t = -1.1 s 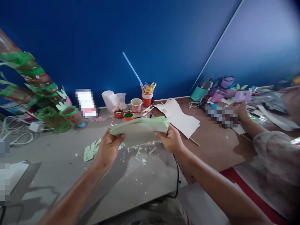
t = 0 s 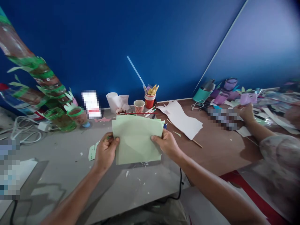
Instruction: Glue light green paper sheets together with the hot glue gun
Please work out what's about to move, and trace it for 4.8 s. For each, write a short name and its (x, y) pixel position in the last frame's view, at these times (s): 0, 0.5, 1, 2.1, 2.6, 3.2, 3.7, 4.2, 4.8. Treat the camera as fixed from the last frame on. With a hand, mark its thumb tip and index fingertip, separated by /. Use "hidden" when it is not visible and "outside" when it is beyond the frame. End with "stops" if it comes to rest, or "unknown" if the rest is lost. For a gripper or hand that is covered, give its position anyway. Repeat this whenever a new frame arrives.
stack of light green paper sheets: (138, 140) (73, 138) (117, 166) (150, 157) (120, 166) (107, 149) (150, 122) (163, 118) (160, 121)
light green paper cutouts: (93, 152) (93, 152) hidden (107, 152) (99, 146) (107, 142) (151, 115) (165, 112) (163, 115)
pile of tiny paper scraps: (142, 165) (142, 165) (142, 165) (142, 165) (142, 165) (142, 165) (142, 165) (143, 160) (150, 177)
left hand: (120, 138)/(117, 136) (60, 140)/(57, 140) (98, 158)/(97, 160) (104, 151)/(106, 152) (100, 143)/(99, 141) (72, 134)/(74, 124) (119, 167)/(115, 151) (145, 150)/(138, 136) (154, 201)/(155, 170)
right hand: (150, 137)/(149, 132) (147, 137)/(145, 136) (133, 147)/(131, 150) (156, 144)/(153, 144) (128, 152)/(126, 151) (115, 141)/(115, 136) (157, 118)/(156, 109) (172, 115)/(171, 107) (170, 118)/(168, 108)

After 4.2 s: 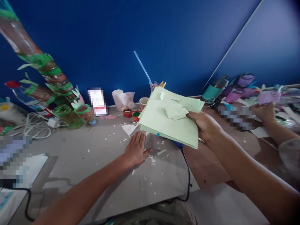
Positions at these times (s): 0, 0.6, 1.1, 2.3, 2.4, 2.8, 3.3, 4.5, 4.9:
stack of light green paper sheets: (171, 117) (169, 120) (168, 121) (163, 123) (158, 122) (159, 119) (158, 123) (167, 114) (166, 116)
light green paper cutouts: (175, 111) (173, 113) (173, 114) (167, 116) (162, 116) (163, 112) (162, 117) (172, 108) (170, 110)
pile of tiny paper scraps: (150, 159) (158, 178) hidden hidden hidden hidden hidden hidden hidden
left hand: (151, 149)/(144, 134) (161, 202)/(162, 170) (150, 190)/(152, 166) outside (134, 202)/(146, 185) (123, 152)/(120, 138) (138, 207)/(151, 187) unknown
right hand: (182, 114)/(180, 105) (180, 117)/(178, 106) (181, 117)/(178, 107) (176, 117)/(172, 108) (170, 116)/(167, 107) (170, 114)/(167, 104) (170, 116)/(165, 107) (177, 109)/(176, 99) (177, 112)/(175, 101)

